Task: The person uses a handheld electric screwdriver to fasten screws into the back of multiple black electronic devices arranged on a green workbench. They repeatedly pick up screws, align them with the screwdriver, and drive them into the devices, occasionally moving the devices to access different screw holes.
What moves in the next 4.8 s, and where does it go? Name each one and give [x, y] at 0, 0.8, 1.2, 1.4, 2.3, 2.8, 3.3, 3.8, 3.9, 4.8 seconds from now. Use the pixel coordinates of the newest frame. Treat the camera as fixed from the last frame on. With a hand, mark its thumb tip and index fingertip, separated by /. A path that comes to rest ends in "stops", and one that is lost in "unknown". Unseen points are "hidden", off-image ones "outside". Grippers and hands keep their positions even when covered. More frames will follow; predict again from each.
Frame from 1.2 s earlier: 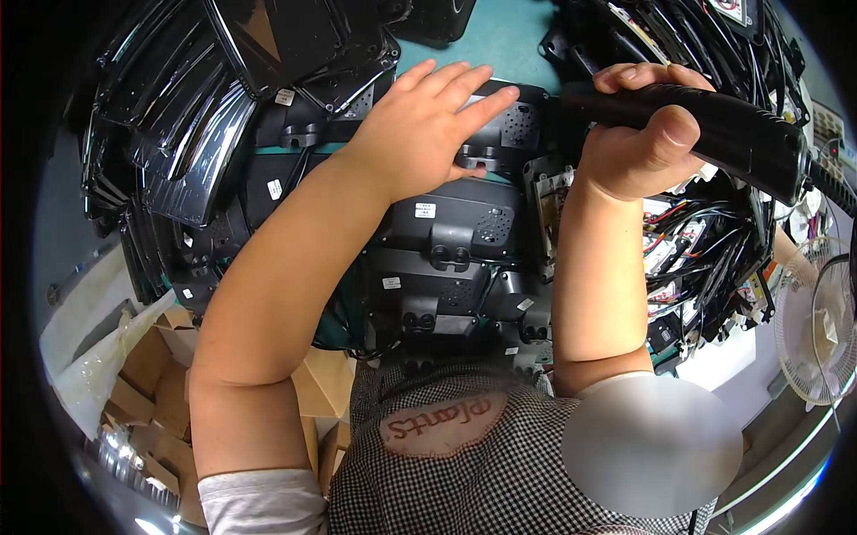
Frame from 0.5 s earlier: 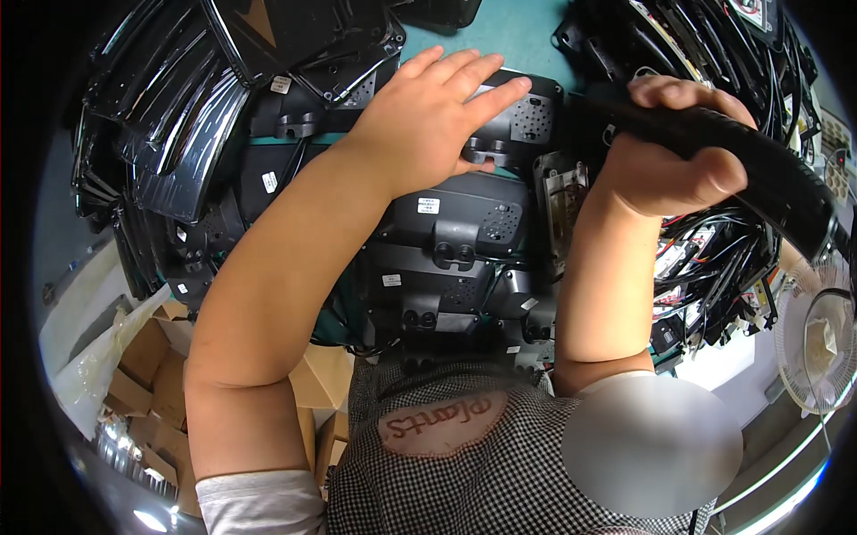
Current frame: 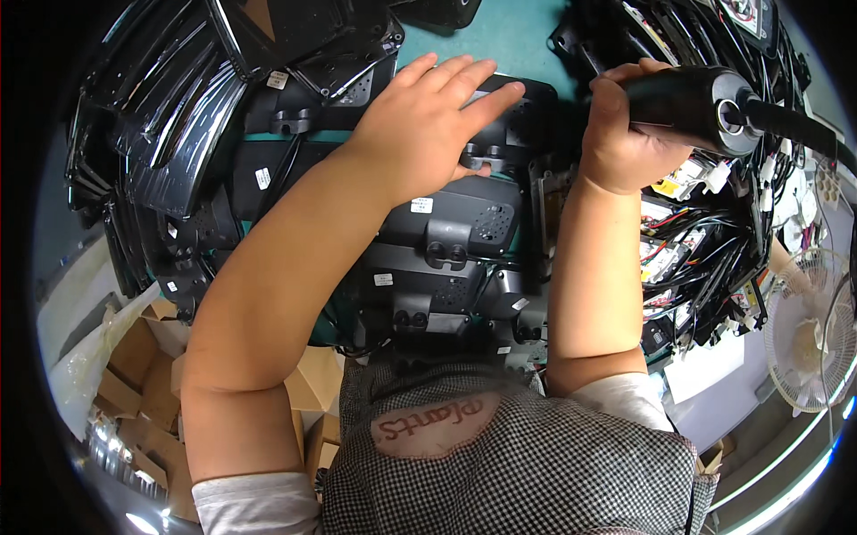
black electric screwdriver: [676, 107] [720, 130] [699, 98] [714, 124] [727, 189] [727, 165] [715, 138] [686, 129] [692, 115] [730, 460]
right hand: [597, 77]/[646, 62] [704, 112]/[709, 75] [687, 85]/[678, 49] [763, 139]/[721, 75] [798, 279]/[799, 175] [778, 231]/[749, 115] [716, 147]/[695, 74] [603, 108]/[636, 59] [605, 77]/[646, 57] [713, 496]/[747, 446]

